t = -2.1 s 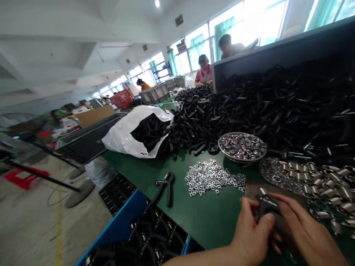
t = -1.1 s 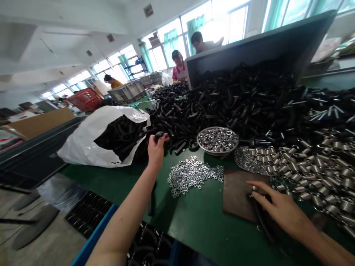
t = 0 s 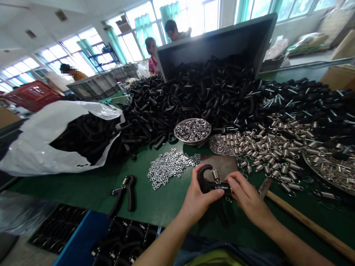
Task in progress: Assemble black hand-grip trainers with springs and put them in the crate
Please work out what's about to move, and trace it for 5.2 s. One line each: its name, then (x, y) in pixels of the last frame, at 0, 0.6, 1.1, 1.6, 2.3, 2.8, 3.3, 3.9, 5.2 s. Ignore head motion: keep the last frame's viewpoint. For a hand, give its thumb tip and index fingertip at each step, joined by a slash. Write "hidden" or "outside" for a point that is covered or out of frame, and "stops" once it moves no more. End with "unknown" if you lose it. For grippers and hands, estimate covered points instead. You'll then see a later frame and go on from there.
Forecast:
black grip trainer handle with spring: (221, 201) (223, 211) (224, 200) (221, 194) (221, 194) (221, 194) (221, 192) (221, 193) (214, 198)
black hooked handle: (202, 183) (206, 195) (210, 180) (203, 190) (203, 190) (203, 191) (208, 178) (207, 178) (202, 180)
wooden-handled hammer: (294, 213) (294, 213) (294, 213) (294, 213) (294, 213) (294, 213) (294, 213) (290, 209) (231, 174)
left hand: (221, 190)/(207, 167) (225, 206)/(212, 176) (224, 185)/(215, 168) (212, 149)/(215, 147) (218, 139)/(220, 139) (208, 173)/(210, 173) (213, 178)/(216, 177) (206, 190)/(212, 177) (197, 194)/(207, 178)
right hand: (230, 180)/(224, 184) (217, 192)/(215, 194) (217, 174)/(222, 178) (222, 145)/(224, 142) (225, 144)/(226, 144) (223, 156)/(218, 158) (213, 164)/(213, 167) (294, 219)/(301, 217) (235, 178)/(228, 169)

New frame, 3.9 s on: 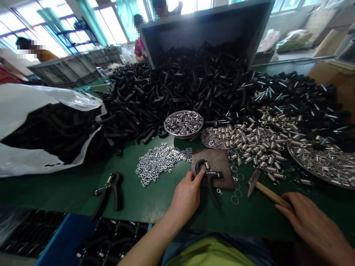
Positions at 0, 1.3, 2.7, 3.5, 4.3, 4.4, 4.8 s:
black grip trainer handle with spring: (212, 186) (205, 191) (199, 179) (199, 184) (199, 183) (200, 183) (202, 177)
black hooked handle: (198, 171) (194, 174) (216, 186) stops
wooden-handled hammer: (275, 197) (223, 169) (261, 186) (261, 186) hidden hidden hidden
left hand: (197, 185)/(204, 172) (188, 189)/(199, 173) (199, 171)/(202, 163) (206, 139)/(207, 137) (195, 158)/(192, 159) (194, 160)/(192, 162) (207, 172)/(207, 172)
right hand: (277, 205)/(283, 203) (227, 172)/(219, 163) (221, 142)/(218, 143) (217, 137)/(216, 137) (208, 160)/(208, 161) stops

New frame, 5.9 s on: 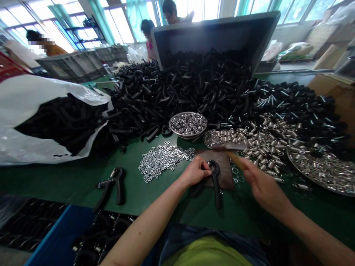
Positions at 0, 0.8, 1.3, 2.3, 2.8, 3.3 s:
black grip trainer handle with spring: (200, 185) (202, 174) (201, 176) (195, 177) (97, 188) (107, 187)
black hooked handle: (217, 185) (216, 185) (217, 186) (210, 185) (117, 184) (120, 182)
wooden-handled hammer: (240, 161) (250, 160) (255, 175) (260, 186) (261, 190) (264, 190)
left hand: (210, 173)/(208, 173) (207, 179)/(202, 167) (203, 185)/(201, 185) (197, 184)/(193, 184) (101, 189)/(100, 190) (211, 129)/(213, 129)
right hand: (246, 172)/(238, 159) (261, 175)/(251, 159) (251, 187)/(240, 169) unknown

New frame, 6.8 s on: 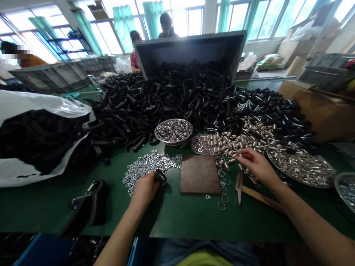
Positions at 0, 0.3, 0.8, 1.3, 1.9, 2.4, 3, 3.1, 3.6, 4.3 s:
black plastic grip handle: (160, 177) (172, 185) (180, 194) (194, 203) (197, 200) (191, 212) (198, 205) (198, 204) (186, 202) (182, 191)
steel coil spring: (235, 156) (210, 187) (202, 191) (201, 186) (205, 188) (202, 186) (204, 177) (204, 179) (198, 183) (187, 171)
thin metal ring: hidden hidden hidden hidden hidden hidden (202, 184) (202, 183) (192, 187) (185, 177)
left hand: (157, 181)/(157, 180) (186, 187)/(184, 185) (196, 196)/(196, 196) (207, 197)/(201, 198) (213, 205)/(209, 199) (202, 198)/(202, 205) (196, 177)/(209, 192) (199, 180)/(209, 193) (191, 184)/(197, 197) (183, 174)/(191, 185)
right hand: (236, 159)/(235, 155) (212, 188)/(209, 187) (199, 193)/(199, 189) (201, 189)/(198, 185) (203, 190)/(198, 188) (230, 184)/(227, 183) (206, 183)/(204, 186) (204, 183)/(203, 185) (205, 162)/(205, 166) (199, 143)/(199, 141)

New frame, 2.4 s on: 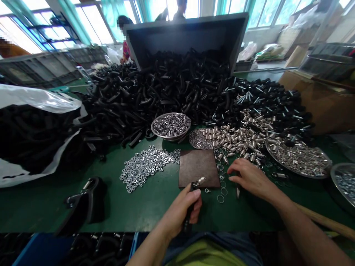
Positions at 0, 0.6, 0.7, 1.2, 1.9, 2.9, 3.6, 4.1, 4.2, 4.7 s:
black plastic grip handle: (190, 207) (198, 200) (198, 199) (185, 197) (181, 186) (183, 187) (184, 187) (182, 186) (183, 186) (185, 192)
steel coil spring: (201, 180) (203, 172) (203, 173) (197, 178) (185, 165) (185, 163) (186, 163) (177, 164) (176, 164) (179, 171)
thin metal ring: hidden (201, 179) (202, 178) (191, 182) (184, 172) (182, 173) (183, 171) (182, 171) (183, 171) hidden
adjusting screw with black knob: hidden hidden hidden hidden hidden hidden (219, 118) (219, 120) (205, 143) (192, 183)
left hand: (201, 193)/(201, 199) (195, 172)/(208, 186) (198, 174)/(209, 187) (190, 179)/(196, 191) (181, 169)/(190, 180) (178, 165)/(191, 174) (181, 165)/(191, 174) (178, 165)/(183, 175) (178, 166)/(183, 174) (183, 176)/(187, 184)
right hand: (229, 177)/(226, 176) (205, 178)/(204, 181) (203, 178)/(202, 180) (204, 156)/(204, 160) (197, 137)/(198, 135) (198, 136)/(199, 135) (222, 123)/(218, 122) (221, 127)/(217, 125) (214, 141)/(208, 139) (193, 177)/(187, 177)

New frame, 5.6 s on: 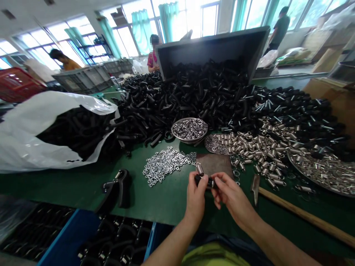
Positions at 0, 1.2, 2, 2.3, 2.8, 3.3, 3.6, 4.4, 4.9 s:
black plastic grip handle: (201, 183) (209, 177) (210, 177) (209, 177) (211, 179) (209, 177) (204, 172) (207, 182) (207, 171)
steel coil spring: (200, 169) (215, 168) hidden hidden (215, 168) (216, 167) (214, 166) (207, 161) (215, 166)
adjusting screw with black knob: (212, 183) (212, 182) (213, 181) (213, 181) (214, 182) (213, 180) (209, 168) (200, 168) hidden
left hand: (207, 179)/(203, 179) (217, 188)/(209, 172) (216, 188)/(209, 172) (215, 187)/(209, 171) (217, 188)/(213, 168) (218, 186)/(212, 167) (215, 177)/(208, 163) (198, 163)/(206, 167) (218, 178)/(216, 167)
right hand: (215, 179)/(212, 179) (221, 144)/(219, 145) (214, 168)/(208, 167) (211, 171)/(208, 171) (218, 150)/(217, 151) (222, 145)/(220, 143) (221, 145)/(220, 145) (212, 169)/(211, 166) (218, 171)/(214, 168)

